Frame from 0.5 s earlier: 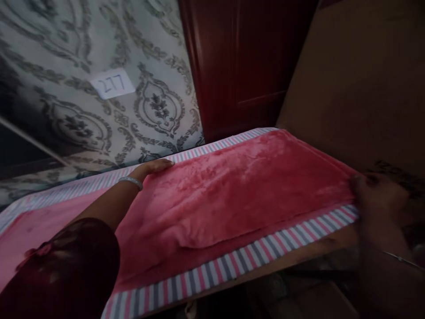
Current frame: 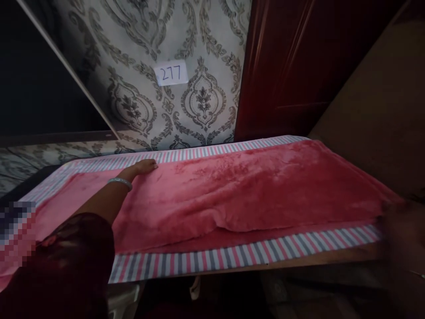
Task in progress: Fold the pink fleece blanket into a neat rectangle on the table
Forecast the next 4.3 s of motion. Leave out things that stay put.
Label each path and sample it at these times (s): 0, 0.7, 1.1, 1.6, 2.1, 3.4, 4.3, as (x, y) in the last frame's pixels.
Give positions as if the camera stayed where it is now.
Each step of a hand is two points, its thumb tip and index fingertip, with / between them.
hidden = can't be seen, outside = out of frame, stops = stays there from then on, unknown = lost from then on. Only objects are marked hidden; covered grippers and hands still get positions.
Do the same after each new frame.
pink fleece blanket: (186, 202) (183, 204) (184, 204) (179, 201) (157, 202) (168, 196) (179, 188)
left hand: (159, 166)/(156, 167) (149, 164)/(143, 169) (146, 160)/(142, 164) (150, 169)/(151, 168) (188, 225)/(195, 223) (188, 226)/(196, 219) (194, 231)/(205, 226)

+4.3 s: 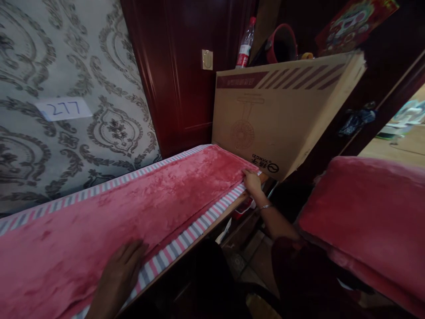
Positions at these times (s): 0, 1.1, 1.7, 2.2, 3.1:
pink fleece blanket: (106, 226) (134, 230) (137, 231) (127, 238) (102, 256)
left hand: (136, 258)/(148, 248) (130, 286)/(139, 271) outside outside unknown

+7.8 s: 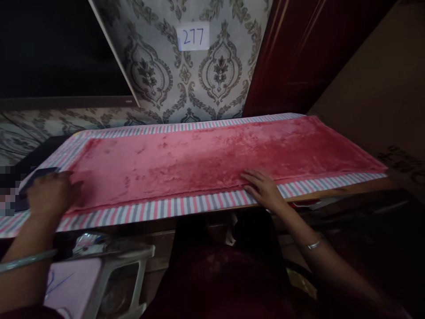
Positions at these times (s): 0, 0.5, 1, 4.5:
pink fleece blanket: (206, 161) (191, 158) (187, 157) (195, 154)
right hand: (246, 184)/(241, 174) (265, 180)/(263, 167) (289, 171)/(282, 164) (333, 145)/(345, 144)

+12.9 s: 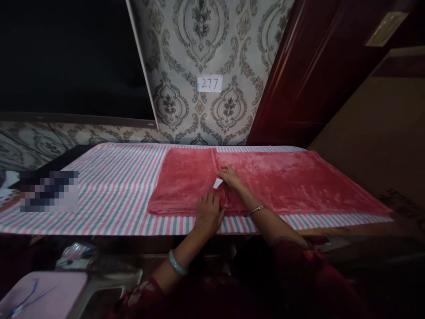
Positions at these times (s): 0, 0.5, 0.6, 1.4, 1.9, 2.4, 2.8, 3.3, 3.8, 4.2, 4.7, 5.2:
left hand: (223, 207)/(220, 199) (215, 205)/(219, 202) (216, 206)/(220, 203) (190, 200)/(184, 184) (177, 168)/(178, 163) (180, 168)/(179, 160) (181, 166)/(180, 159) (184, 186)/(184, 175) (184, 187)/(184, 175) (188, 191)/(187, 180) unknown

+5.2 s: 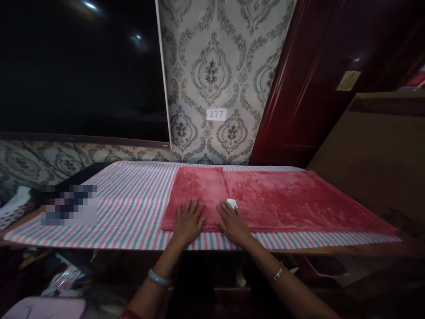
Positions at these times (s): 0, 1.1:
left hand: (203, 217)/(204, 204) (191, 182)/(187, 173)
right hand: (216, 221)/(216, 207) (208, 177)/(211, 171)

